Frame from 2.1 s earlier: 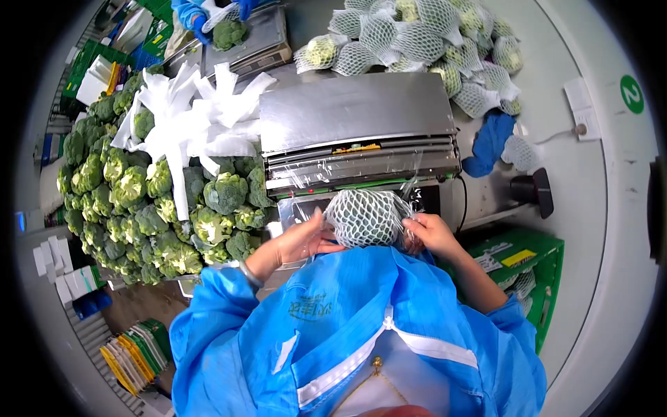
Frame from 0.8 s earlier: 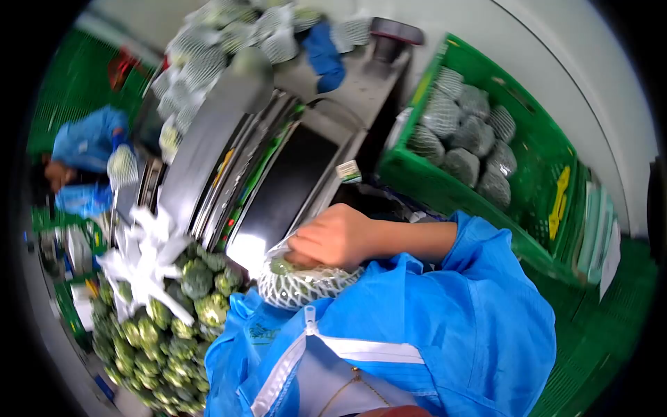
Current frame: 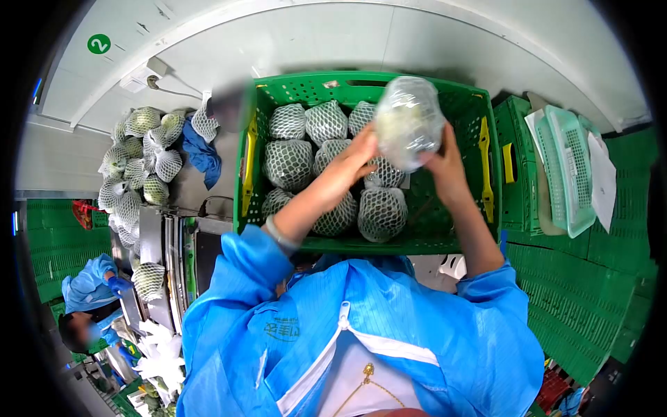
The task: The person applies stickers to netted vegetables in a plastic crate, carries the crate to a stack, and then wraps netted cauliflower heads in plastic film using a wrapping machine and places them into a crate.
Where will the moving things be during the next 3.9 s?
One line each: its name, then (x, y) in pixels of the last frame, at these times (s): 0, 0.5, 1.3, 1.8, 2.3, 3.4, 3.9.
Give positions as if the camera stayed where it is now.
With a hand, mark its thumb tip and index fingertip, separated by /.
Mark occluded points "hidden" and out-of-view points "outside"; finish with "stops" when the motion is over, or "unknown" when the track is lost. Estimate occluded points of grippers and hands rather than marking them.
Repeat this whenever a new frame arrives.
broccoli head in white foam net: (149, 281) (149, 281) (149, 281) (149, 281) (149, 281) (199, 300) (215, 292)
clear plastic wrapping film: hidden hidden (164, 306) (175, 291) (135, 291) (180, 288) (180, 288)
left hand: (367, 143)/(371, 127) (318, 247)/(328, 224) (221, 339)/(227, 329) (177, 325)/(179, 329) (123, 325)/(128, 323) (197, 327)/(209, 321) (207, 303)/(207, 306)
right hand: (408, 160)/(432, 115) (405, 147)/(418, 111) (247, 302)/(248, 302) (165, 253)/(167, 243) (112, 251)/(115, 253) (191, 283)/(201, 282) (200, 275)/(206, 272)

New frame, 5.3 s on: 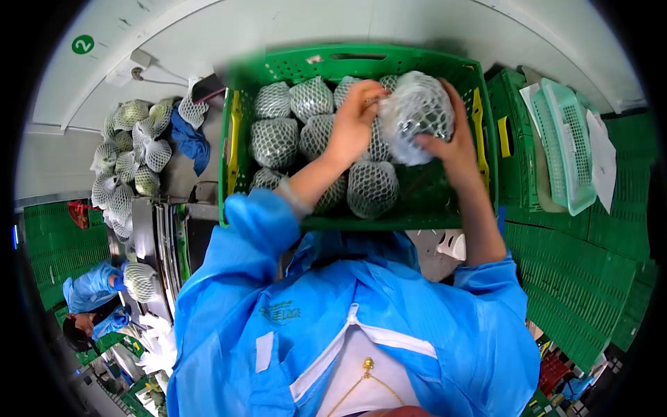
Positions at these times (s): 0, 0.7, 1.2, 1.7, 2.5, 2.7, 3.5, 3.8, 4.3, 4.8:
broccoli head in white foam net: (417, 117) (395, 95) hidden hidden hidden hidden hidden hidden (438, 105) (438, 105)
broccoli head in white foam net: (141, 281) (141, 281) (141, 281) (141, 281) (142, 284) (148, 297) (208, 283) (210, 296) (216, 340) (267, 235)
clear plastic wrapping film: hidden hidden (171, 279) (144, 306) (161, 283) (146, 290) (174, 273) stops
left hand: (373, 112)/(378, 95) (312, 162)/(310, 138) (176, 319)/(180, 324) (141, 343)/(147, 342) (143, 294)/(140, 288) (142, 306)/(154, 297) (202, 302)/(205, 305) (191, 299)/(188, 298) (201, 283)/(217, 285) (220, 210)/(257, 198)
right hand: (409, 142)/(436, 82) (410, 105)/(398, 70) (155, 251)/(155, 241) (118, 266)/(123, 266) (140, 277)/(141, 261) (141, 290)/(150, 277) (198, 248)/(203, 247) (210, 283)/(209, 279) (197, 323)/(188, 319) (305, 255)/(302, 186)

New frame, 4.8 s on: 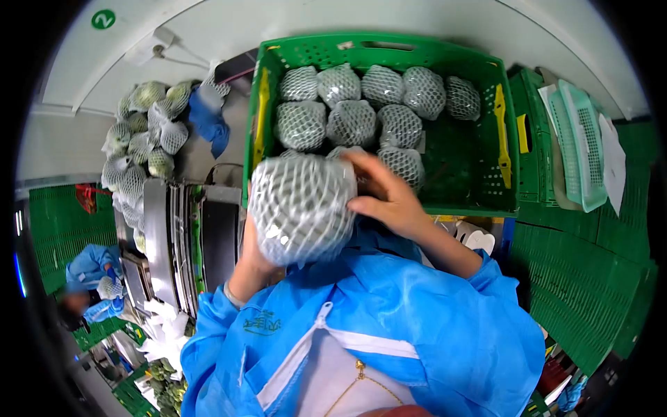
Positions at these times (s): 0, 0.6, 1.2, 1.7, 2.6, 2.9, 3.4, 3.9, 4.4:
broccoli head in white foam net: (302, 208) (437, 135) hidden hidden hidden hidden hidden hidden (443, 146)
broccoli head in white foam net: (109, 287) (109, 287) (109, 287) (109, 287) (169, 260) (175, 281) (212, 276) (229, 268) (267, 319)
clear plastic wrapping film: (185, 256) (185, 256) (185, 256) (186, 265) (178, 266) (170, 274) (190, 256) (190, 256) hidden
left hand: (250, 182)/(291, 171) (413, 156)/(417, 126) (181, 292)/(184, 290) (185, 298)/(187, 300) (160, 279)/(147, 280) (157, 297)/(170, 285) (207, 305)/(217, 305) (220, 279)/(213, 277) (211, 285)/(228, 282)
right hand: (347, 227)/(342, 159) (437, 143)/(455, 116) (208, 229)/(200, 216) (175, 232)/(178, 227) (149, 255)/(153, 251) (157, 278)/(165, 269) (196, 245)/(209, 250) (219, 253)/(220, 255) (218, 310)/(216, 305)

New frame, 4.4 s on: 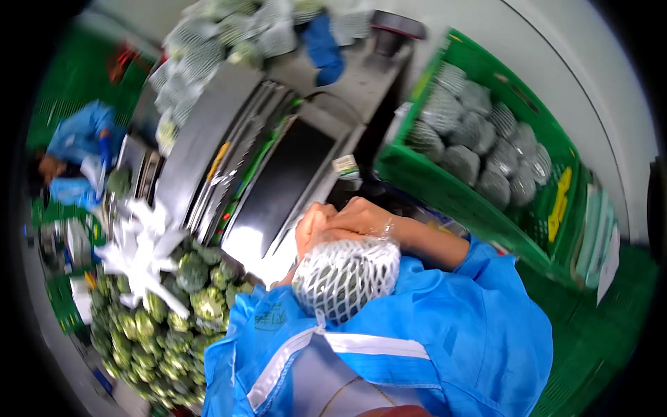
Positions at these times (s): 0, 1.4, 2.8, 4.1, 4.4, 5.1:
broccoli head in white foam net: (345, 276) (553, 194) hidden hidden hidden hidden
broccoli head in white foam net: (119, 181) (119, 181) (119, 181) (229, 170) (273, 207) (297, 203)
clear plastic wrapping film: hidden hidden (230, 172) (203, 179) (211, 184) (238, 167)
left hand: (324, 209)/(338, 215) (520, 197)/(533, 187) (203, 217)/(200, 223) (190, 192)/(176, 176) (209, 210)/(241, 209) (252, 219)/(252, 225)
right hand: (334, 243)/(328, 237) (546, 213)/(555, 187) (251, 124)/(261, 113) (190, 159)/(199, 150) (255, 189)/(269, 180) (284, 169)/(290, 167)

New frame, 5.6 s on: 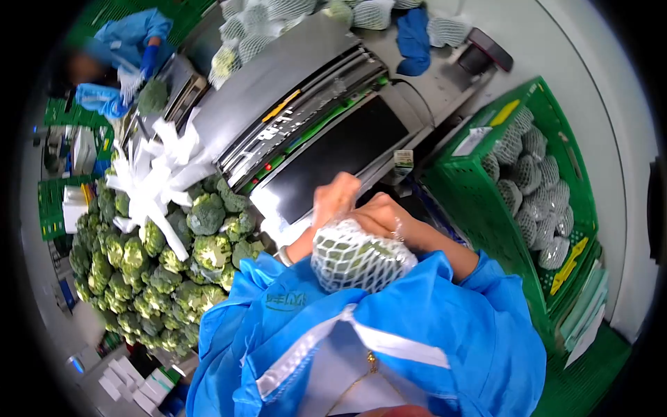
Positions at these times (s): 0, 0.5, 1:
broccoli head in white foam net: (360, 257) (463, 267) (572, 273)
left hand: (355, 184)/(352, 193) (489, 220)/(491, 230) (565, 259)/(568, 247)
right hand: (353, 226)/(349, 226) (509, 285)/(492, 250) (575, 291)/(585, 263)

